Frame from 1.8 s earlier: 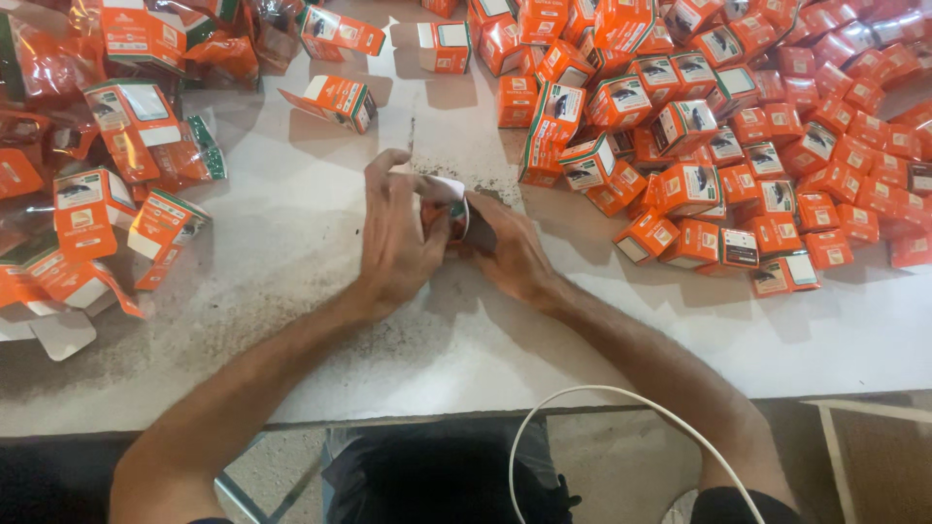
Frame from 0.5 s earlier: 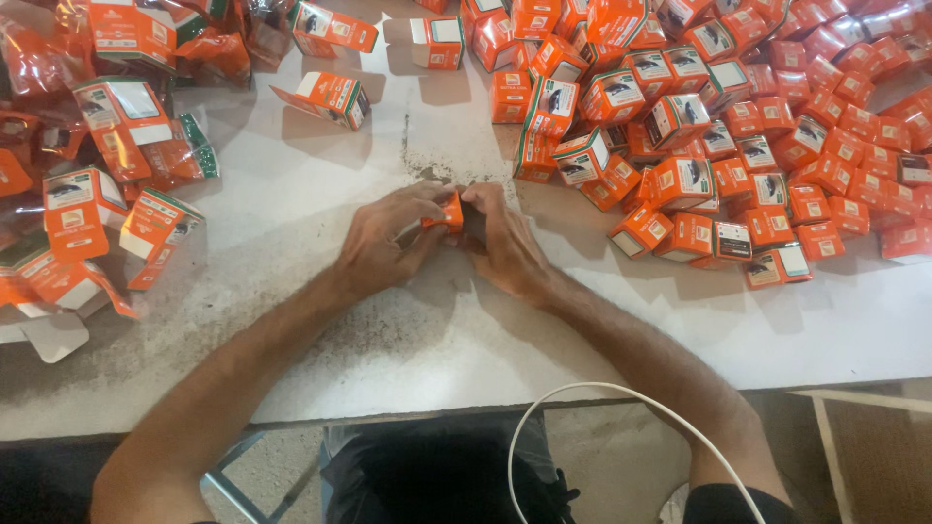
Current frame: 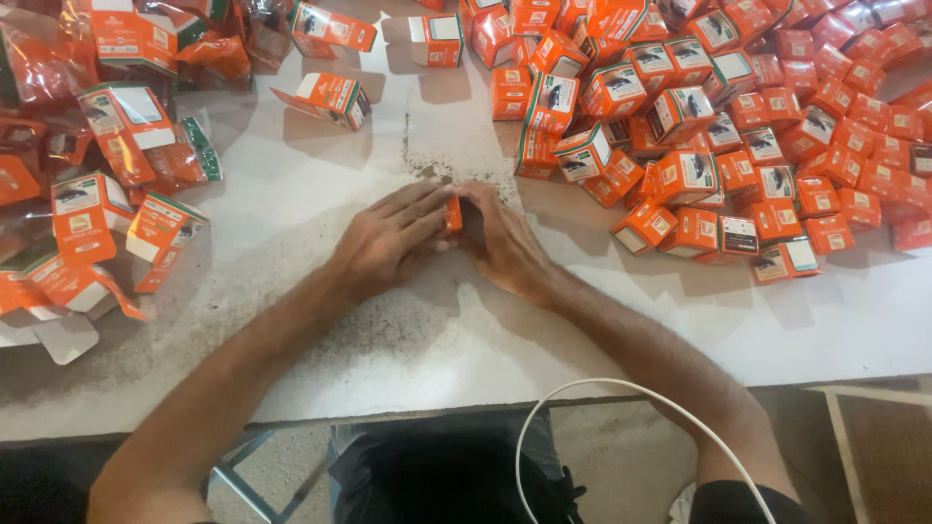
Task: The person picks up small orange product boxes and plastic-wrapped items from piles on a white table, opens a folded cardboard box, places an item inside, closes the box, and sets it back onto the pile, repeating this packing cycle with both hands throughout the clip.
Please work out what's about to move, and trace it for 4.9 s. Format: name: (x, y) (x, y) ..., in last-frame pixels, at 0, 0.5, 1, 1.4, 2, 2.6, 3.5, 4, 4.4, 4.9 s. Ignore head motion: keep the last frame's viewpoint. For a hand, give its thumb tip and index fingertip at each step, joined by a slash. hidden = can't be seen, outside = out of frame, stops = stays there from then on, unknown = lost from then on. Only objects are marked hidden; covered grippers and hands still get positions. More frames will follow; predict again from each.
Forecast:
small orange product box: (451, 214) outside outside outside outside outside outside outside outside hidden
small orange product box: (332, 98) (338, 101) (450, 193) (449, 205) (453, 199) (446, 206) (435, 211) (441, 213) (459, 189) (629, 15)
small orange product box: (331, 31) (331, 31) (331, 31) (331, 31) (331, 31) (331, 31) (331, 31) (331, 31) (331, 31) (377, 54)
orange and green plastic-wrapped item: hidden hidden hidden (286, 104) (468, 213) (440, 208) hidden hidden hidden hidden
left hand: (444, 242)/(443, 216) (374, 134)/(332, 76) (311, 110)/(304, 30) (313, 139)/(292, 109) (443, 235)/(453, 222) (440, 206)/(416, 169) (426, 202)/(432, 186) (442, 233)/(439, 213) (432, 231)/(428, 203) (387, 80)/(351, 11)
right hand: (461, 239)/(465, 187) (462, 207)/(503, 142) (448, 227)/(454, 179) (442, 238)/(451, 186) (456, 243)/(461, 203) (464, 243)/(455, 188) (452, 237)/(449, 209) (464, 245)/(463, 176) (463, 208)/(470, 154) (545, 129)/(553, 67)

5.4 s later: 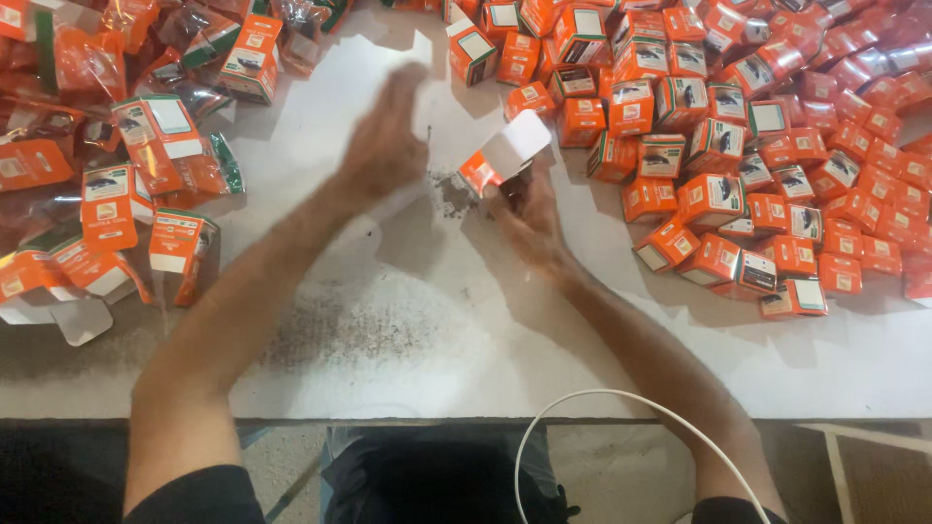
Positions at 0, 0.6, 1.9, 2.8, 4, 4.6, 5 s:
small orange product box: (502, 159) (455, 205) (444, 205) (457, 208) hidden hidden hidden
small orange product box: hidden hidden hidden (425, 57) (490, 163) (473, 185) (465, 212)
orange and green plastic-wrapped item: hidden (406, 159) (441, 205) hidden hidden hidden hidden
orange and green plastic-wrapped item: hidden hidden hidden hidden hidden (379, 88) (474, 217)
left hand: (415, 123)/(415, 55) (418, 175)/(407, 148) (432, 209)/(451, 184) (449, 232)/(448, 219) (400, 49)/outside (394, 99)/(373, 75) (454, 231)/(464, 207)
right hand: (482, 192)/(502, 155) (473, 231)/(462, 189) (470, 235)/(456, 188) (461, 232)/(473, 190) (481, 195)/(501, 144) (465, 217)/(479, 160) (461, 243)/(456, 198)

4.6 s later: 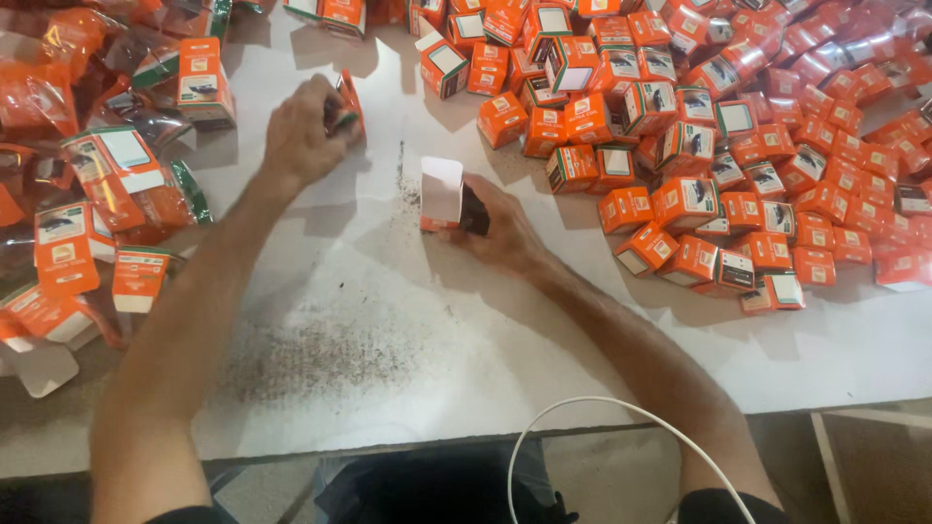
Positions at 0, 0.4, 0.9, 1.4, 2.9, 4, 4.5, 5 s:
small orange product box: (447, 201) (441, 230) (431, 220) (420, 216) (447, 223) hidden hidden hidden
small orange product box: (344, 13) (344, 13) (344, 13) (344, 13) (344, 13) (367, 26) (471, 172) (465, 179)
orange and green plastic-wrapped item: (345, 108) (449, 237) (429, 214) (418, 210) hidden hidden hidden hidden
left hand: (361, 117)/(337, 94) (430, 251)/(438, 228) (422, 223)/(411, 190) (424, 215)/(425, 201) (431, 246)/(431, 235) (390, 38)/outside (418, 62)/(430, 34) (413, 80)/(414, 50)
right hand: (441, 234)/(452, 176) (439, 262)/(431, 215) (433, 258)/(429, 201) (442, 252)/(429, 207) (444, 245)/(459, 198) (450, 228)/(454, 166) (459, 207)/(483, 140) (458, 215)/(493, 137)

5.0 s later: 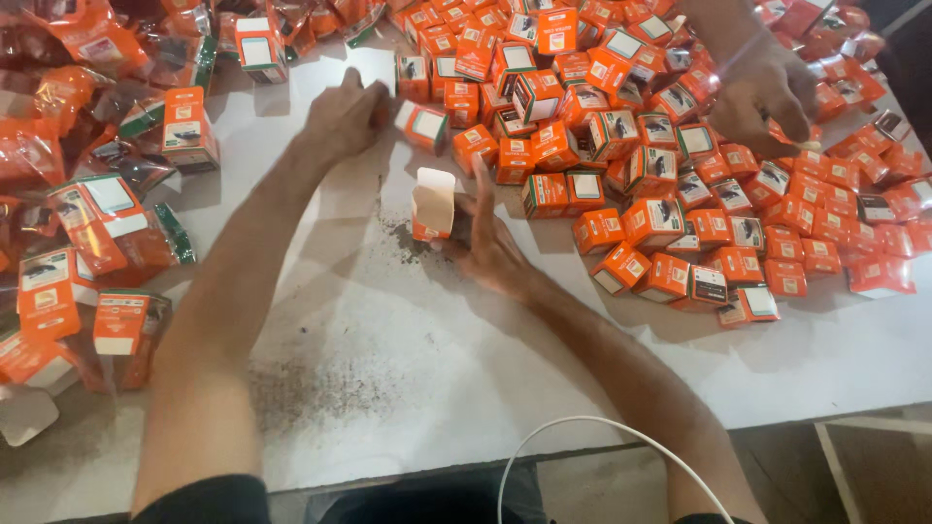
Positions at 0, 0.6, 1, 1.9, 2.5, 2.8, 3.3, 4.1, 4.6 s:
small orange product box: (435, 208) (429, 240) (416, 242) (403, 241) stops
left hand: (386, 117)/(386, 89) (416, 266)/(423, 238) (405, 242)/(390, 204) (400, 230)/(401, 226) stops
right hand: (434, 243)/(462, 167) (424, 276)/(407, 240) (422, 276)/(419, 229) (823, 196)/(762, 137) (818, 170)/(806, 132) (846, 184)/(837, 151) (733, 127)/(723, 126) (670, 497)/(639, 508) outside

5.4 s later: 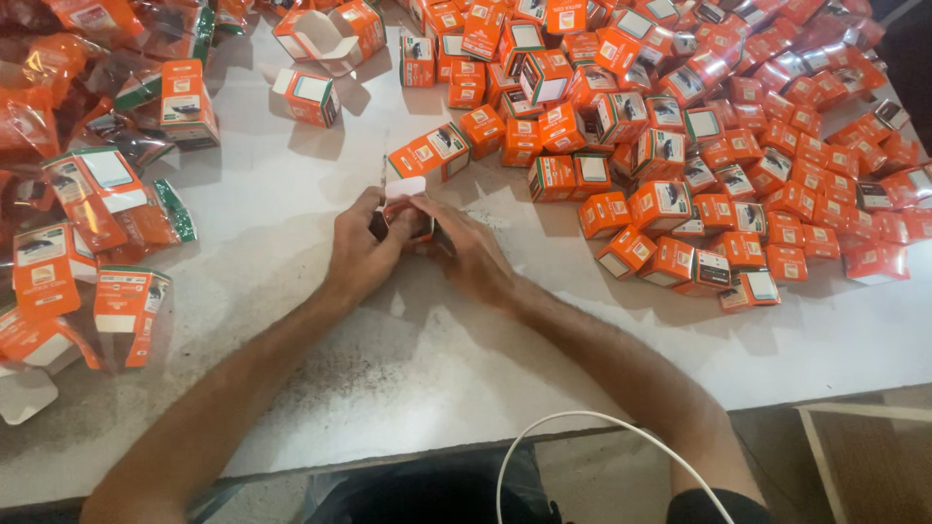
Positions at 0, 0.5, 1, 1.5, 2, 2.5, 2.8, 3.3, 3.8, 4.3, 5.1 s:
small orange product box: (409, 215) (408, 218) (409, 225) (416, 227) (420, 225) (488, 137) (576, 72) hidden hidden hidden hidden
small orange product box: (430, 153) (430, 153) (430, 153) (430, 153) (430, 153) (430, 153) (425, 164) (395, 212) (420, 228) (394, 226) (394, 219)
orange and green plastic-wrapped item: hidden hidden hidden hidden hidden hidden hidden (171, 96) (394, 220) (374, 215) (385, 219)
left hand: (401, 211)/(402, 208) (407, 213)/(407, 203) (403, 245)/(405, 219) (401, 245)/(402, 230) (404, 248)/(406, 230) (385, 237)/(378, 209) (344, 184)/(335, 155) (206, 107)/(184, 65) (381, 236)/(377, 221) (375, 234)/(363, 221) (381, 247)/(383, 219)
right hand: (420, 249)/(416, 202) (415, 248)/(435, 203) (434, 245)/(433, 214) (431, 245)/(439, 204) (433, 250)/(428, 200) (452, 187)/(483, 135) (426, 193)/(410, 154) (399, 219)/(396, 188) (409, 224)/(397, 204) (402, 253)/(389, 193) (395, 251)/(395, 205)

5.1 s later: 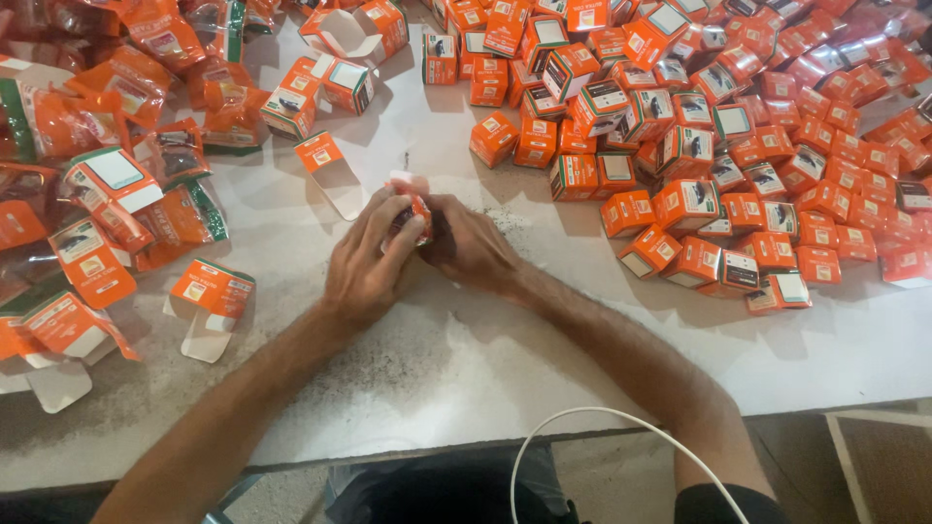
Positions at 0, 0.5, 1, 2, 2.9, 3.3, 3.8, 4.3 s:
orange and green plastic-wrapped item: (415, 214) (424, 221) (407, 223) (393, 212) (402, 214) (406, 215) hidden hidden
left hand: (410, 242)/(414, 213) (406, 214)/(416, 189) (415, 235)/(412, 193) (405, 221)/(399, 197) (412, 249)/(405, 211) (393, 210)/(397, 193) (397, 226)/(408, 201) (408, 236)/(402, 224)

